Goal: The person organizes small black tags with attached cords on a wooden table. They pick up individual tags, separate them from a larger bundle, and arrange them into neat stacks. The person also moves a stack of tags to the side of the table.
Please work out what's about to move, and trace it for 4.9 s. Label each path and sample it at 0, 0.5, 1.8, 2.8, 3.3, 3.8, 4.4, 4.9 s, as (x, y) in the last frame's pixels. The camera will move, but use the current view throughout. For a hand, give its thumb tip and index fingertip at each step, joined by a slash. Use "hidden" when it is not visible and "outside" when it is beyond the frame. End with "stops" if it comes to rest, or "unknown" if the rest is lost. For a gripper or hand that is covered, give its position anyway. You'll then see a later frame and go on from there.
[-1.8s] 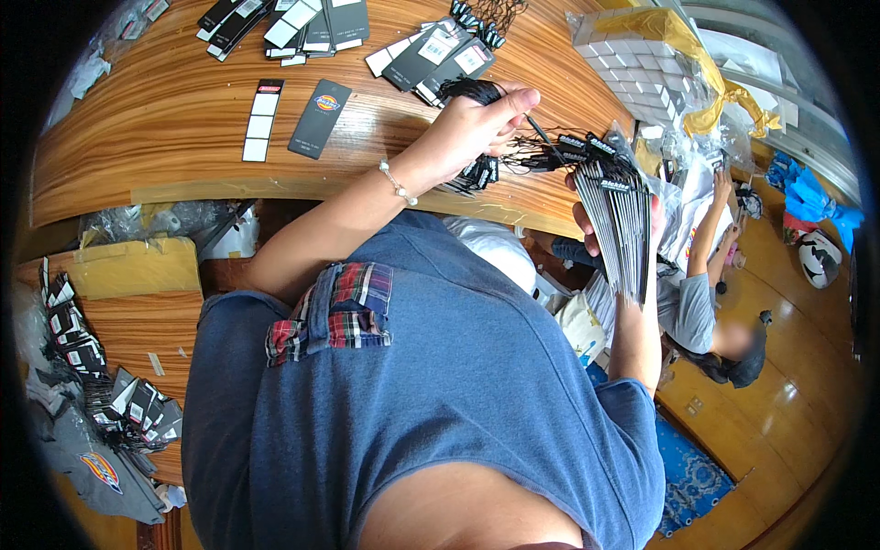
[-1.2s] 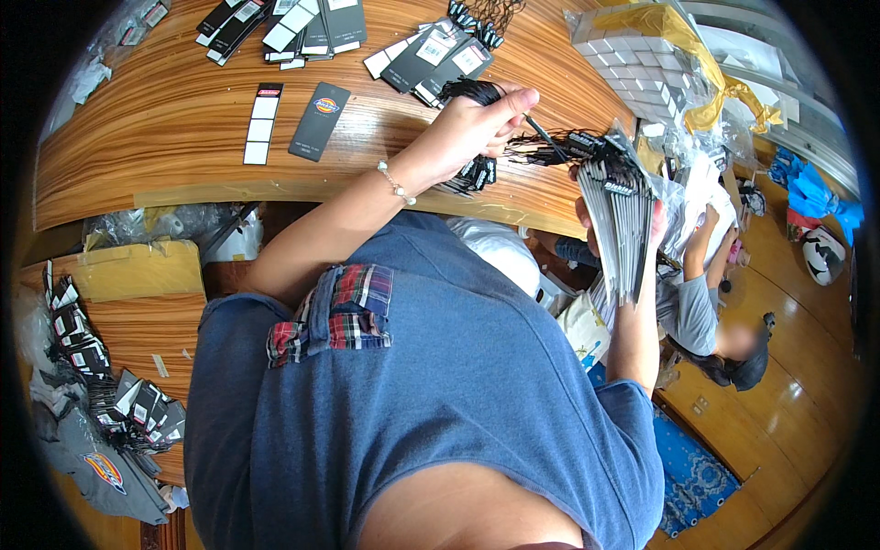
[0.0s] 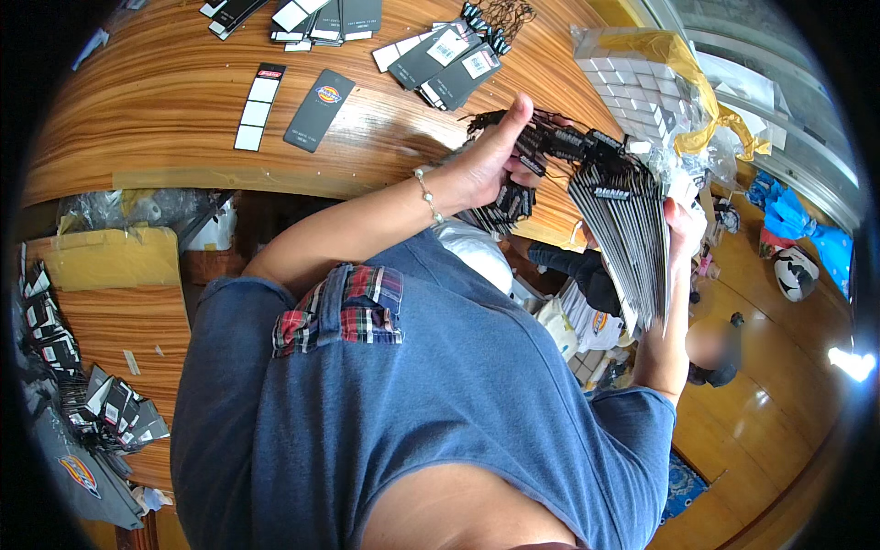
large bundle of black corded tags: (500, 203) (499, 175) (619, 202) (611, 218) (601, 172) (555, 127) (538, 94) (533, 86)
thick stack of black corded tags: (626, 227) (601, 263) hidden hidden hidden hidden hidden hidden
left hand: (514, 85)/(562, 132) (543, 73)/(537, 114) (731, 158)/(684, 158) (773, 186)/(720, 186) (767, 174)/(690, 136) (711, 74)/(635, 76) (716, 64)/(637, 65) (706, 48)/(627, 50)
right hand: (666, 192)/(636, 177) (639, 240)/(615, 219) (616, 164)/(611, 141) (637, 183)/(652, 178) (647, 142)/(675, 134) (641, 101)/(643, 102) (553, 92)/(579, 94) (565, 95)/(576, 93)

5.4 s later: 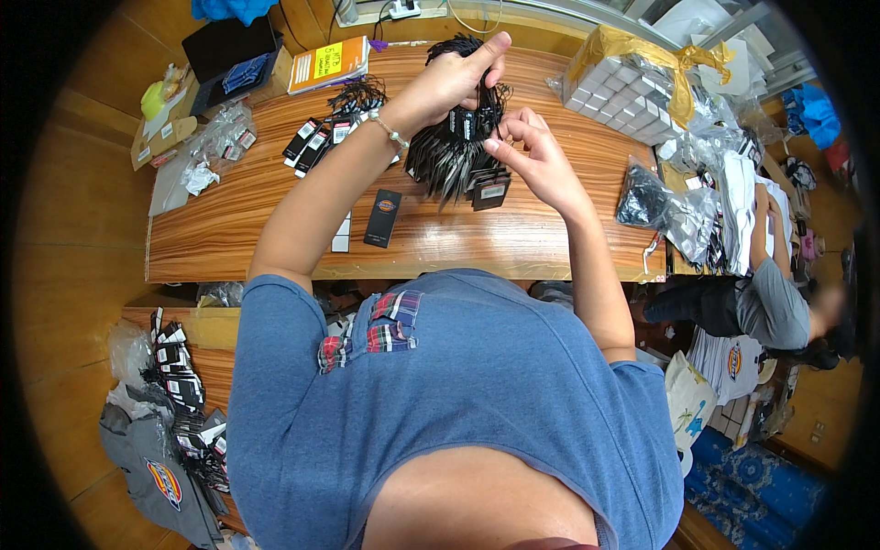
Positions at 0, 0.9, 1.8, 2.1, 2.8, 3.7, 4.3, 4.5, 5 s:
large bundle of black corded tags: (457, 146) (479, 171) (503, 206) (502, 200) (499, 190) (506, 180) (517, 207) (526, 207) (528, 215)
left hand: (504, 36)/(482, 83) (515, 86)/(513, 121) (552, 149)/(523, 177) (529, 124)/(507, 151) (536, 114)/(515, 141) (535, 96)/(521, 128) (528, 109)/(529, 139) (532, 123)/(537, 148) (535, 129)/(545, 164)
right hand: (490, 145)/(496, 142) (516, 115)/(517, 114) (540, 117)/(529, 118) (552, 125)/(557, 122) (527, 179)/(535, 167) (516, 147)/(513, 158) (545, 141)/(551, 159) (558, 130)/(568, 146) (539, 146)/(542, 170)

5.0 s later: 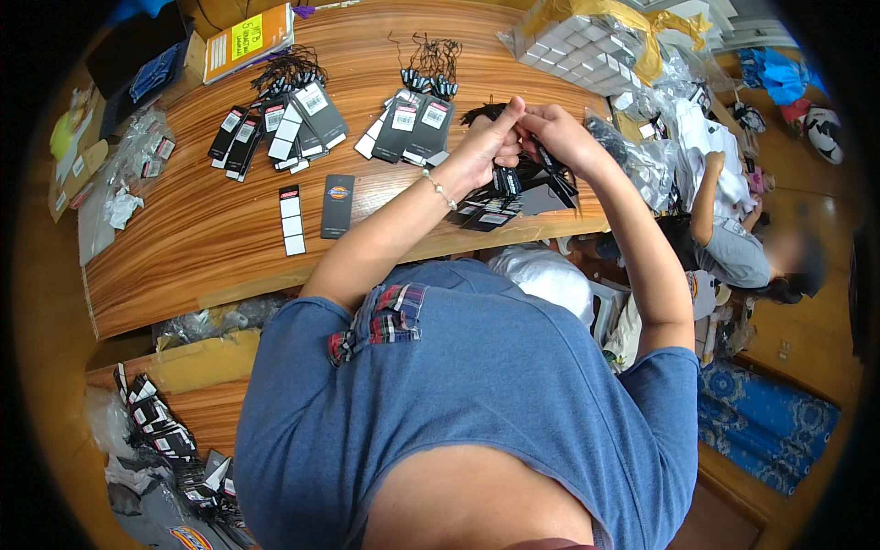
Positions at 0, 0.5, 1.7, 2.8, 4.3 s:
large bundle of black corded tags: (509, 190) (511, 191) (552, 160) (532, 209) (518, 219)
left hand: (516, 98)/(523, 133) (541, 102)/(530, 136) (620, 72)/(579, 101) (552, 98)/(536, 130) (522, 146)/(539, 165)
right hand: (516, 114)/(518, 140) (524, 144)/(522, 165) (609, 110)/(605, 102) (523, 158)/(517, 169) (512, 175)/(505, 190)

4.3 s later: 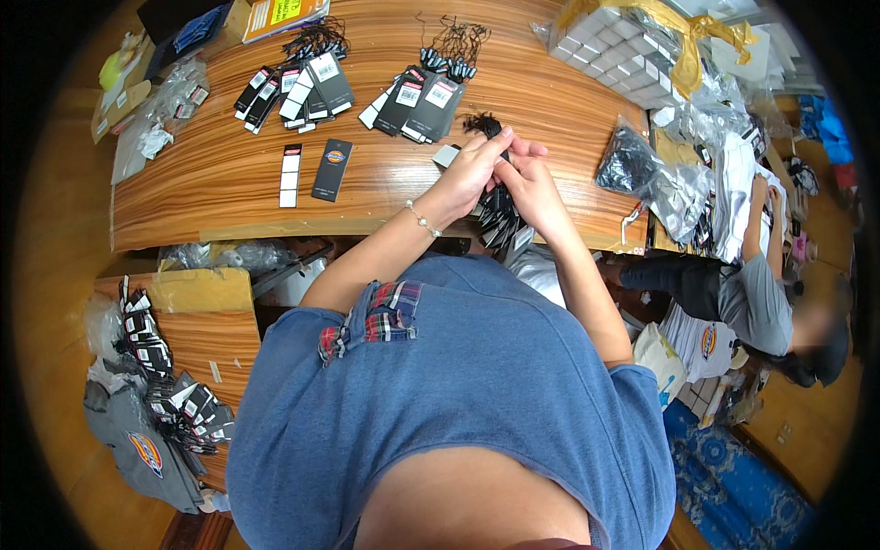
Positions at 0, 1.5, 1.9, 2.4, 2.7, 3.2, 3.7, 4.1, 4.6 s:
large bundle of black corded tags: (495, 209) (326, 190) (324, 188) (320, 184) (319, 184) (399, 175) (404, 179) (416, 173) (418, 182)
small stack of black corded tags: (435, 107) (449, 112) (451, 112) (463, 114) (467, 117) (474, 116) (476, 114) (523, 90) (507, 89)
left hand: (509, 131)/(528, 154) (348, 149)/(348, 189) (355, 154)/(351, 187) (351, 151)/(347, 185) (352, 150)/(346, 184) (420, 84)/(438, 92) (416, 96)/(431, 101) (419, 95)/(433, 100) (404, 103)/(431, 115)
right hand: (495, 161)/(491, 177) (445, 108)/(459, 102) (447, 105)/(459, 99) (460, 105)/(474, 92) (467, 108)/(482, 86) (472, 107)/(485, 85) (476, 105)/(488, 81) (520, 91)/(517, 63) (518, 106)/(506, 74)

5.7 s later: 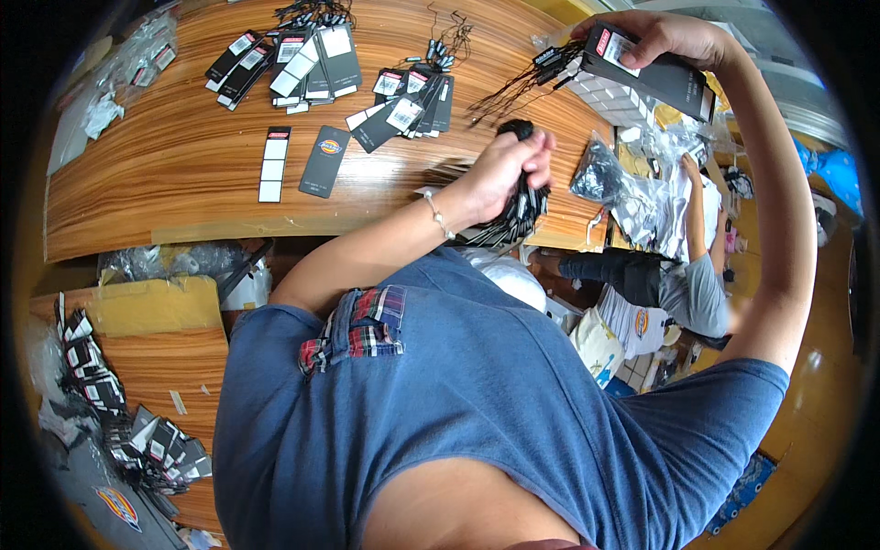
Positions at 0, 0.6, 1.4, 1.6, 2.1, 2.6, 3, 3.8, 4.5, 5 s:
large bundle of black corded tags: (506, 206) (487, 172) (483, 160) (483, 164) (483, 168) (480, 169) (502, 172) (602, 181) (606, 162) (619, 144)
small stack of black corded tags: (646, 74) (588, 79) (591, 87) (583, 61) (582, 167) (560, 227) (538, 241) hidden hidden hidden
left hand: (542, 133)/(554, 153) (456, 82)/(514, 104) (456, 74)/(507, 100) (458, 77)/(516, 104) (482, 77)/(505, 111) (509, 84)/(515, 113) (576, 115)/(545, 140) (667, 169)/(637, 156) (679, 145)/(669, 123) (701, 135)/(652, 96)
right hand: (629, 81)/(576, 36) (552, 58)/(538, 50) (574, 52)/(558, 61) (564, 29)/(551, 42) (566, 126)/(550, 130) (554, 210)/(542, 172) (538, 248)/(536, 190) (691, 180)/(682, 156) (651, 137)/(640, 91) (667, 119)/(651, 84)

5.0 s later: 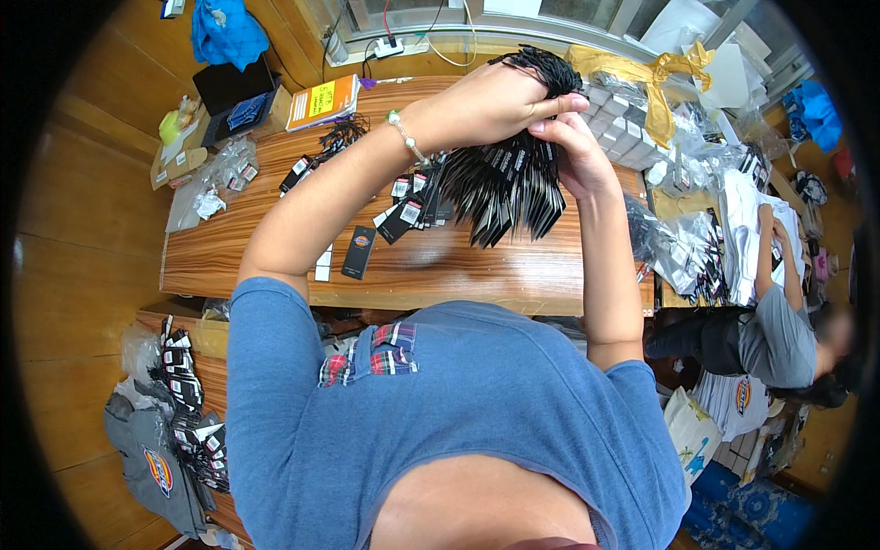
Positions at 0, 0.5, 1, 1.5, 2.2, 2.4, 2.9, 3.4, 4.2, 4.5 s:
large bundle of black corded tags: (505, 176) (505, 184) (512, 209) (506, 227) (505, 231) (501, 231) (497, 229) (499, 218) (498, 235) (501, 230)
left hand: (578, 113)/(536, 111) (578, 111)/(531, 119) (577, 130)/(526, 147) (555, 169)/(507, 188) (552, 177)/(515, 193) (542, 175)/(508, 194) (538, 165)/(524, 178) (536, 162)/(519, 173) (536, 152)/(517, 169) (482, 123)/(501, 139)
right hand: (533, 124)/(519, 102) (517, 128)/(505, 118) (540, 145)/(517, 156) (505, 192)/(492, 188) (507, 205)/(487, 197) (513, 189)/(484, 191) (525, 189)/(500, 189) (525, 184)/(510, 183) (506, 185)/(506, 203) (512, 180)/(512, 199)

